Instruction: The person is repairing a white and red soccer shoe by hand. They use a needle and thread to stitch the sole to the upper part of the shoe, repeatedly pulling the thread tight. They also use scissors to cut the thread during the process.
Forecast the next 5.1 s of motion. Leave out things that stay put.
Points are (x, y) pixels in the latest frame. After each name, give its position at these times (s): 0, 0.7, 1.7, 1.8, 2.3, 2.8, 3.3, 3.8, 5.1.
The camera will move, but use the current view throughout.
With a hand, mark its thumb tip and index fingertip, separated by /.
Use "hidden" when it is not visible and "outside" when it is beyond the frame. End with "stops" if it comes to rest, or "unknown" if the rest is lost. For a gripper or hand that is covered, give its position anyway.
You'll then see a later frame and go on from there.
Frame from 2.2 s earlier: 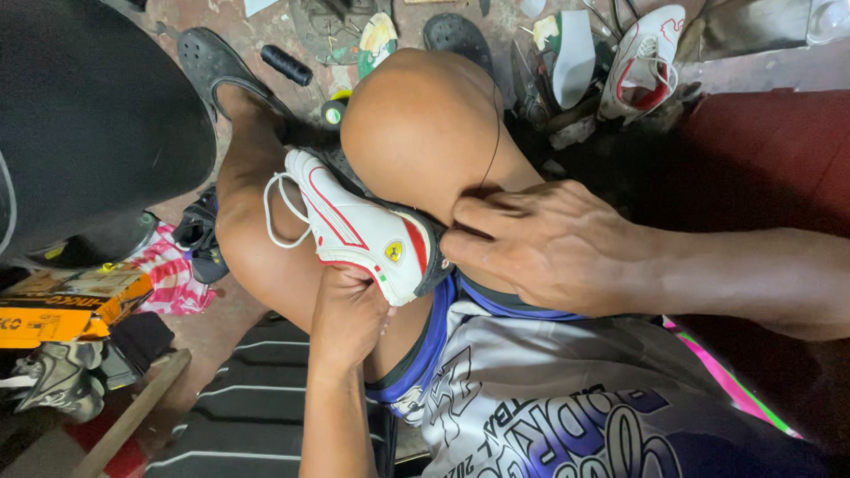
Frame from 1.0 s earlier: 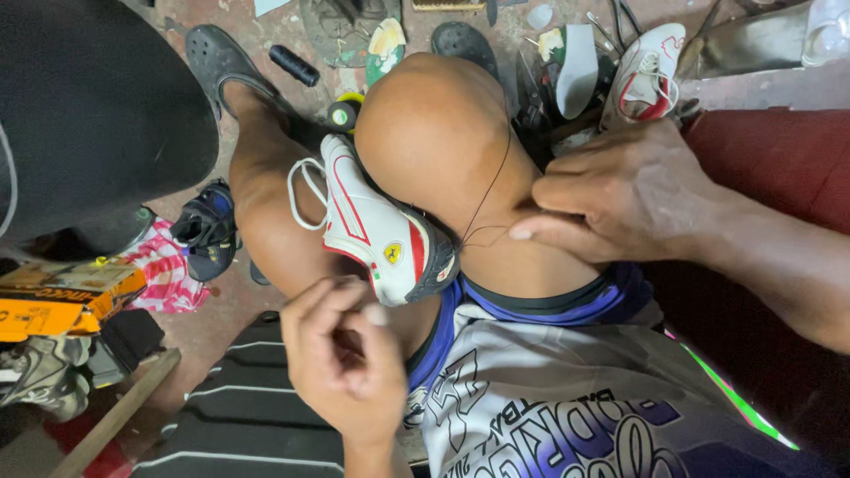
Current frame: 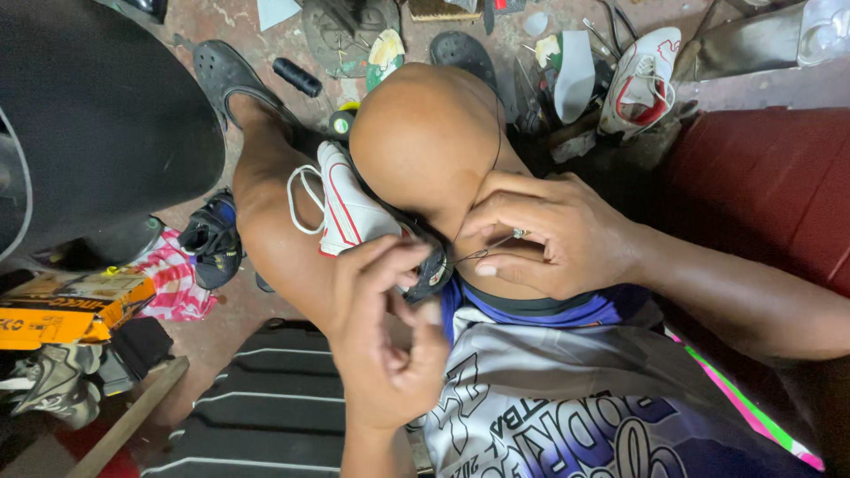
white and red soccer shoe: (359, 216) (359, 216) (359, 216) (359, 216) (359, 216) (399, 223) (389, 224) (392, 227) (385, 244)
stitching awl needle: (507, 238) (464, 264) hidden hidden (518, 252) (521, 241) (526, 234) (547, 233) (557, 231)
black stitching thread: (467, 252) (426, 274) (486, 232) (482, 223) (484, 247) (543, 180) (353, 306) (562, 170) (498, 266)
left hand: (434, 292)/(417, 253) (400, 295)/(377, 238) (496, 294)/(400, 217) (489, 291)/(391, 216) (354, 305)/(358, 291) (415, 276)/(394, 298) (320, 333)/(315, 362) (420, 276)/(427, 255) (413, 297)/(421, 275)
right hand: (481, 270)/(471, 238) (476, 282)/(482, 263) (735, 11)/(751, 5) (644, 100)/(611, 124) (525, 255)/(479, 223) (466, 294)/(467, 223) (477, 286)/(476, 218) (491, 279)/(497, 214) (537, 257)/(543, 268)

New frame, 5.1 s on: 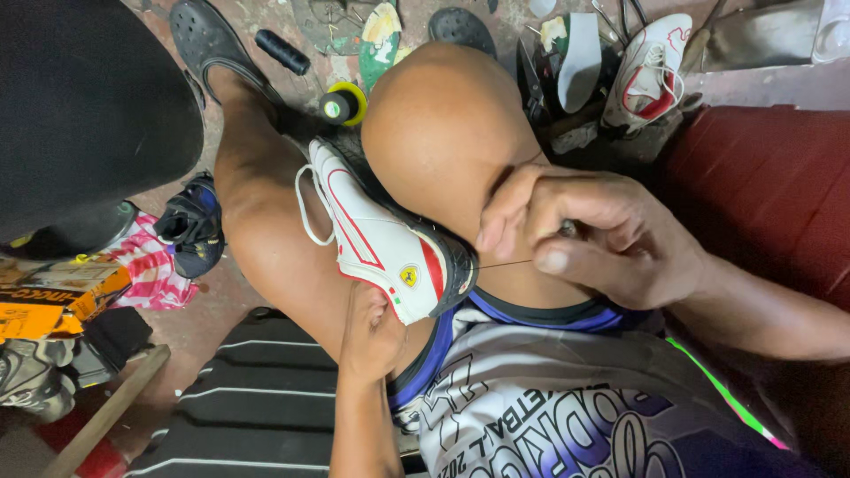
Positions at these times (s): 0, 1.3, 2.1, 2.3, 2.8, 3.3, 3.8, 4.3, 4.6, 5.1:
white and red soccer shoe: (382, 239) (372, 216) (363, 220) (358, 215) (337, 223) (392, 231) (388, 245) (393, 239) (390, 239) (386, 240)
stitching awl needle: (566, 230) hidden (457, 274) (450, 267) (506, 252) (565, 237) (566, 237) (505, 246) (486, 260) hidden
black stitching thread: (502, 264) (501, 205) (501, 205) (501, 205) (501, 205) (514, 196) (527, 186) (540, 176) (534, 169) (518, 179)
left hand: (407, 292)/(415, 270) (388, 301)/(375, 226) (401, 272)/(391, 233) (408, 259)/(399, 228) (407, 260)/(408, 249) (346, 330)/(364, 328) (437, 291)/(446, 269) (382, 277)/(408, 266) (422, 273)/(439, 262) (425, 284)/(436, 271)
right hand: (546, 257)/(548, 267) (531, 288)/(492, 271) (509, 279)/(471, 265) (494, 274)/(462, 261) (460, 279)/(473, 272) (529, 249)/(524, 239) (537, 247)/(529, 242) (517, 253)/(506, 243) (501, 263)/(496, 250) (520, 260)/(490, 241)

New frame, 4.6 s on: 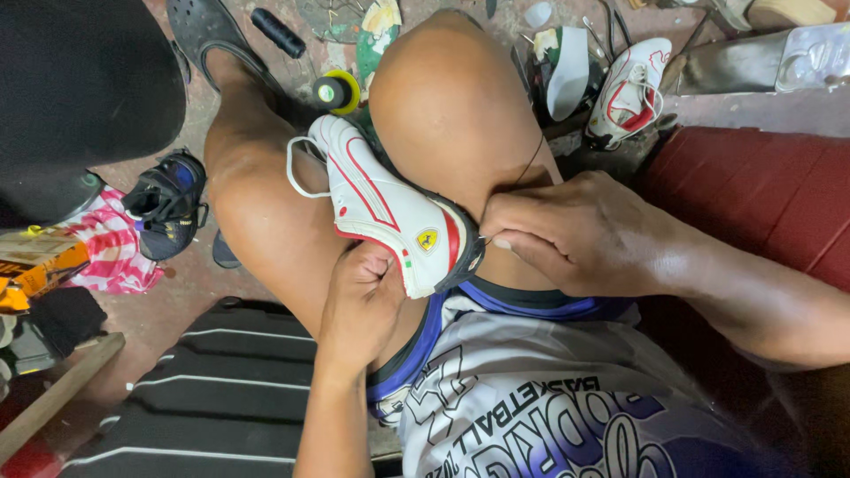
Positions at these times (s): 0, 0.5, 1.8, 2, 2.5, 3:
stitching awl needle: (486, 239) hidden hidden hidden (522, 278) (519, 259)
black stitching thread: (534, 157) (518, 165) (494, 240) (503, 257) (457, 266) (418, 252)
left hand: (418, 253)/(435, 244) (420, 264)/(431, 253) (493, 290)/(473, 257) (495, 256)/(490, 240) (406, 266)/(399, 208) (401, 250)/(387, 192)
right hand: (501, 242)/(496, 230) (518, 242)/(489, 222) (530, 252)/(567, 223) (527, 273)/(555, 246) (501, 308)/(503, 295) (487, 291)/(483, 255)

